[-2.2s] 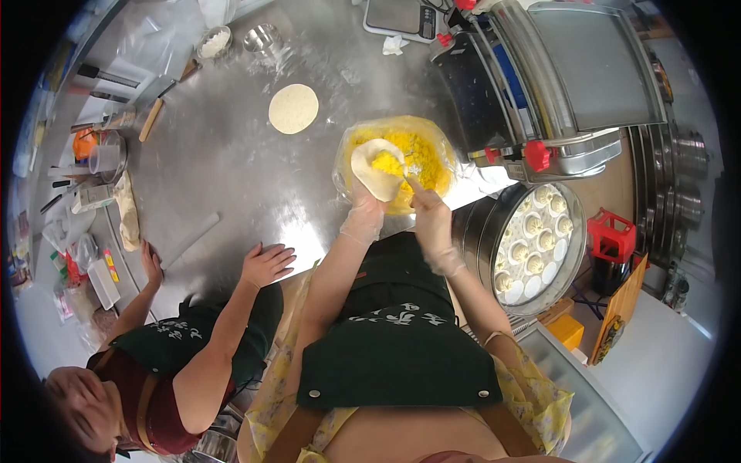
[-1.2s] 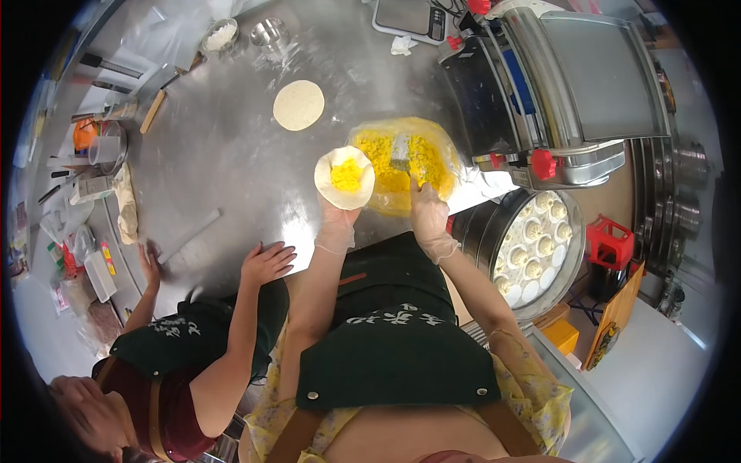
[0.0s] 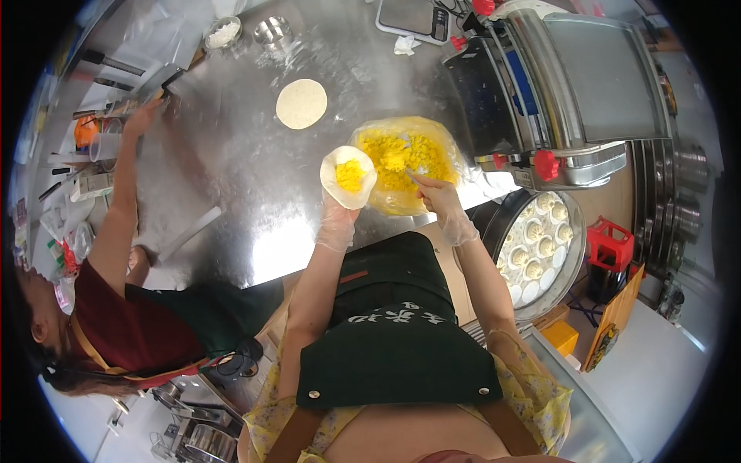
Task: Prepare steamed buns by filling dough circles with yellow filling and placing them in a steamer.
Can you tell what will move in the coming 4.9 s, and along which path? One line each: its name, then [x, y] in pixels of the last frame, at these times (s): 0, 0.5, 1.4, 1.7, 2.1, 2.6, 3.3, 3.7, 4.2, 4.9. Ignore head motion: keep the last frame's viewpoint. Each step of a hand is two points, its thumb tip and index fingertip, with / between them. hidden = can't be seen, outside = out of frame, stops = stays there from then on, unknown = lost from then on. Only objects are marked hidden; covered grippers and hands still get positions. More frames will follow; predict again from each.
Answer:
dough wrapper bun with yellow filling: [348, 177] [393, 159] [352, 165] [346, 174] [349, 175] [395, 160] [352, 163] [335, 174] [363, 168] [393, 161]
metal spoon: [410, 174] [412, 159] [431, 189] [406, 175] [406, 171] [408, 166] [439, 174] [396, 166] [408, 166] [412, 175]
left hand: [334, 165]/[349, 155] [375, 136]/[399, 132] [335, 144]/[348, 141] [329, 155]/[342, 152] [330, 157]/[344, 153] [378, 140]/[400, 135] [334, 141]/[348, 137] [315, 157]/[329, 151] [345, 147]/[362, 141] [374, 139]/[395, 134]
right hand: [419, 187]/[412, 178] [425, 204]/[423, 177] [440, 201]/[435, 191] [409, 189]/[399, 178] [415, 190]/[407, 178] [415, 204]/[416, 178] [443, 183]/[437, 169] [398, 175]/[389, 164] [419, 187]/[412, 172] [423, 201]/[421, 182]

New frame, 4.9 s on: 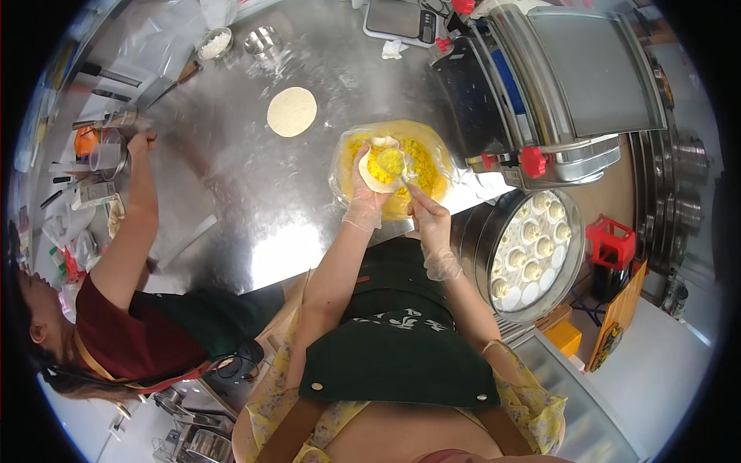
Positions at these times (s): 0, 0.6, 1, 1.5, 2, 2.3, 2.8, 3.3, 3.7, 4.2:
dough wrapper bun with yellow filling: [382, 166] [353, 162] [324, 171] [341, 172] [385, 163] [381, 166] [367, 168] [369, 168] [369, 177] [358, 181]
metal spoon: [402, 178] [426, 174] [387, 167] [398, 171] [395, 169] [399, 164] [409, 166] stops
left hand: [363, 144]/[384, 138] [335, 143]/[355, 137] [303, 154]/[316, 147] [321, 155]/[338, 146] [367, 142]/[388, 138] [362, 145]/[383, 140] [347, 148]/[370, 141] [347, 145]/[379, 137] [343, 150]/[377, 139] [324, 152]/[363, 137]
right hand: [413, 204]/[411, 185] [435, 197]/[428, 178] [387, 178]/[380, 167] [410, 186]/[403, 173] [401, 207]/[400, 181] [411, 204]/[410, 177] [424, 188]/[423, 167] [399, 192]/[400, 184] [397, 200]/[404, 190] [394, 197]/[395, 182]

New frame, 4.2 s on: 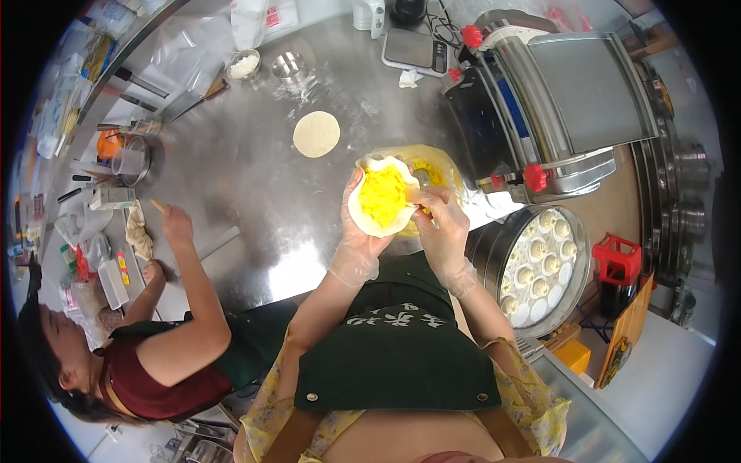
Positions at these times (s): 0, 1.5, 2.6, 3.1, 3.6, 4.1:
dough wrapper bun with yellow filling: [383, 196] [385, 202] [399, 201] stops
left hand: [355, 168]/[389, 156] [365, 174]/[396, 162] [409, 209]/[403, 179] [407, 195]/[410, 180] [409, 188]/[410, 183] [409, 187]/[416, 182]

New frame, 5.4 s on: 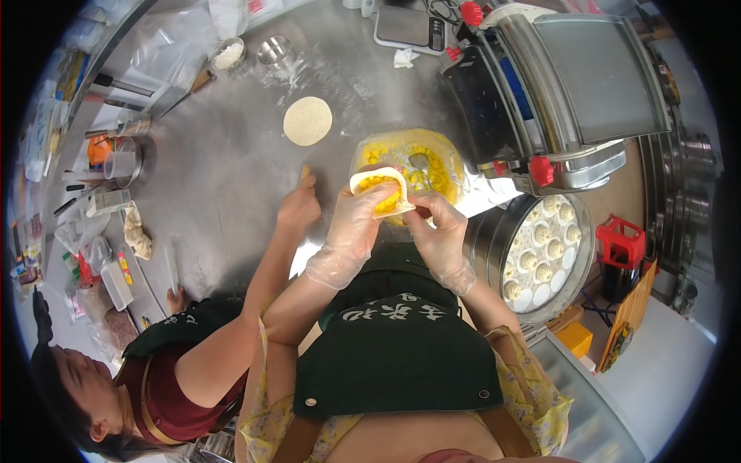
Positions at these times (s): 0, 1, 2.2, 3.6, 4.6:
left hand: [390, 185]/[394, 168] [401, 199]/[410, 177] [392, 189]/[396, 166] [384, 190]/[382, 155] [397, 190]/[398, 159]

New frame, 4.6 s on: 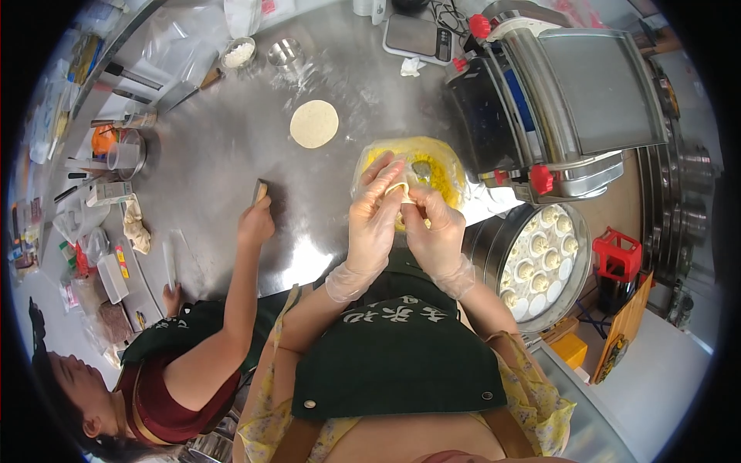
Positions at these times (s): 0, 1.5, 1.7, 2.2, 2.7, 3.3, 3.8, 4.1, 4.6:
dough wrapper bun with yellow filling: [398, 196] [457, 237] [464, 237] [439, 235] [367, 284] [343, 262] [338, 250] stops
left hand: [401, 193]/[403, 163] [483, 192]/[491, 205] [426, 194]/[488, 192] [404, 245]/[445, 199] [333, 314]/[371, 248] [307, 265]/[334, 235] [316, 270]/[316, 237] [319, 274]/[322, 236] [320, 273]/[324, 235]
right hand: [408, 203]/[410, 193] [478, 252]/[479, 252] [477, 248]/[482, 239] [448, 248]/[462, 228] [379, 292]/[393, 278] [344, 279]/[339, 245] [350, 272]/[353, 229] [353, 272]/[351, 225] [360, 266]/[354, 227]

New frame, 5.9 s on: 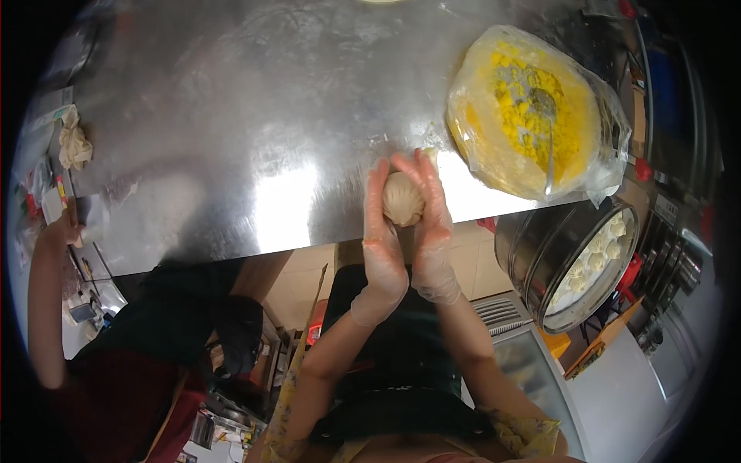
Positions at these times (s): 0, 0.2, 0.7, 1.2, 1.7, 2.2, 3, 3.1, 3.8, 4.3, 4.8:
dough wrapper bun with yellow filling: [402, 198] [402, 199] [413, 192] [413, 192] [413, 192] [413, 192] [409, 190] [408, 190] [410, 198] [404, 188] [422, 205]
left hand: [364, 241]/[373, 163] [356, 232]/[373, 159] [347, 227]/[347, 158] [349, 233]/[331, 172] [332, 227]/[320, 175] [327, 227]/[314, 179] [416, 215]/[409, 205] [415, 214]/[408, 206] [374, 244]/[358, 158] [344, 197]/[318, 154] [325, 181]/[313, 151]
right hand: [453, 236]/[425, 158] [452, 233]/[419, 159] [461, 223]/[468, 171] [522, 102]/[524, 89] [500, 83]/[494, 68] [511, 95]/[515, 82] [429, 221]/[428, 209] [431, 224]/[429, 210] [459, 235]/[437, 167] [405, 209]/[399, 165] [427, 228]/[432, 202]

